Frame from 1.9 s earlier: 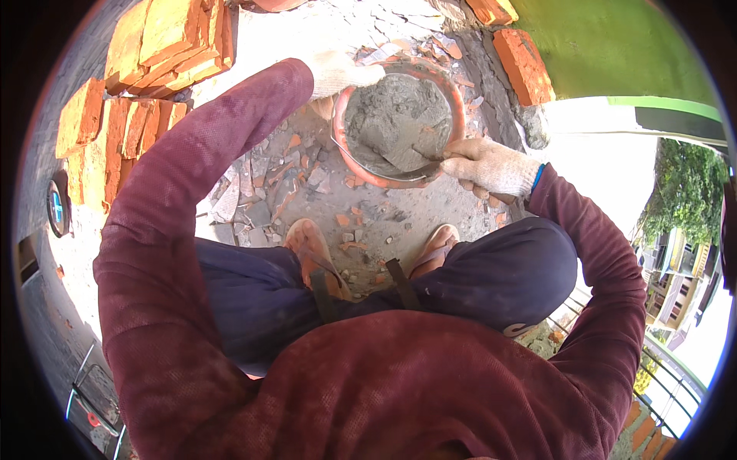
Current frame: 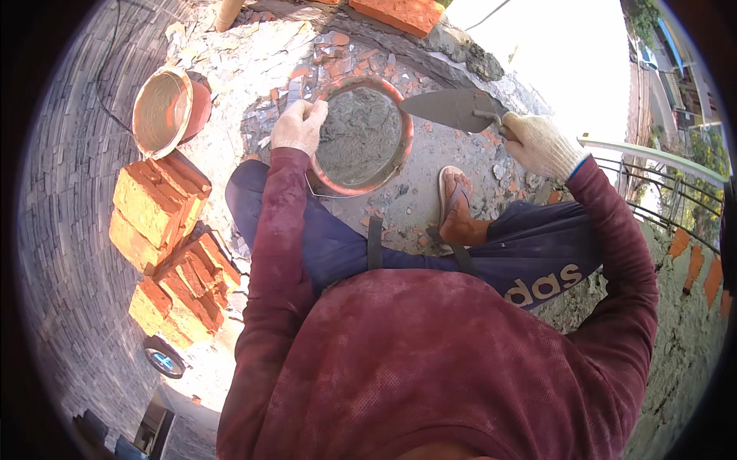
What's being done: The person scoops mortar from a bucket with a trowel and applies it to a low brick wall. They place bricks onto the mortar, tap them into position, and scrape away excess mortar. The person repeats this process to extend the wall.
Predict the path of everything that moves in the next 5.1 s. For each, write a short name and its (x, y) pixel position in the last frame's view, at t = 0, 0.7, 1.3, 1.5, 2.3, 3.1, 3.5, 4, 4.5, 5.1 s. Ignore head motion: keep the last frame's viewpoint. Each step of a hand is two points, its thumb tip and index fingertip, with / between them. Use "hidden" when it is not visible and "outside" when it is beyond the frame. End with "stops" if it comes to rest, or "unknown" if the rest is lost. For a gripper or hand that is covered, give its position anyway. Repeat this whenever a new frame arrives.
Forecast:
steel trowel with wooden handle: (458, 110) (395, 137) (404, 140) (431, 126) (551, 116) (487, 75) (512, 104) (486, 76) (462, 66) (500, 41)
left hand: (324, 103)/(315, 115) (334, 96)/(326, 103) (308, 90)/(316, 99) (301, 96)/(308, 106) (284, 100)/(292, 109) (329, 84)/(320, 99) (332, 82)/(323, 99) (333, 85)/(323, 100) (336, 86)/(326, 101) (344, 92)/(333, 106)
right hand: (512, 139)/(517, 131) (417, 152)/(412, 148) (443, 164)/(433, 155) (483, 155)/(473, 146) (554, 131)/(555, 133) (482, 103)/(483, 113) (498, 133)/(504, 134) (482, 90)/(478, 95) (456, 94)/(460, 98) (527, 70)/(527, 59)

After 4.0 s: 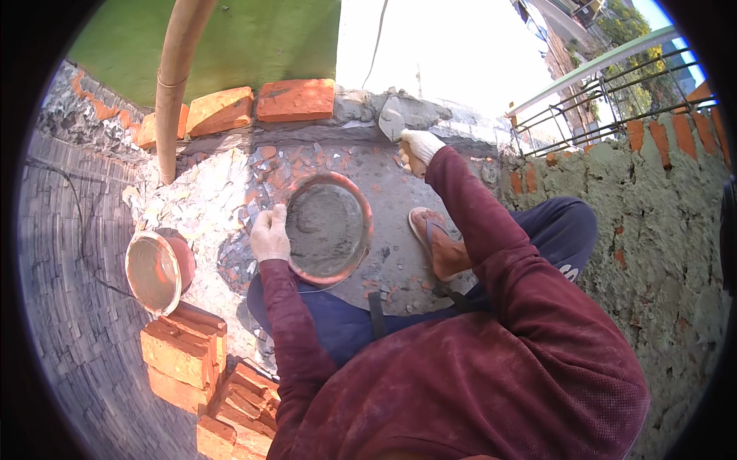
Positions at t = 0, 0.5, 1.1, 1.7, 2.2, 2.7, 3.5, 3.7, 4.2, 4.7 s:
steel trowel with wooden handle: (394, 122) (372, 124) (388, 82) (388, 86) (418, 129) (484, 119) (337, 181) (337, 213) (324, 222) hidden
orange bucket of mortar: (326, 228) (327, 227) (331, 229) (327, 225) (305, 238) (313, 236) (316, 234) (306, 245) (297, 242) (297, 242)
orange clay brick: (215, 438) (215, 438) (215, 438) (215, 438) (215, 438) (215, 438) (215, 438) (215, 438) (226, 436) (171, 421)
left hand: (279, 203)/(278, 218) (282, 203)/(281, 218) (291, 204)/(289, 220) (283, 207)/(282, 222) (250, 230)/(255, 239) (264, 230)/(265, 239) (282, 209)/(277, 218) (269, 224)/(261, 229) (253, 447)/(190, 426) (183, 425)/(122, 422)
right hand: (398, 135)/(398, 141) (381, 151)/(386, 151) (424, 91)/(419, 81) (414, 101)/(413, 93) (451, 152)/(453, 143) (511, 138)/(512, 129) (389, 172)/(381, 167) (366, 205)/(363, 195) (388, 259)/(368, 245) (343, 229)/(303, 206)

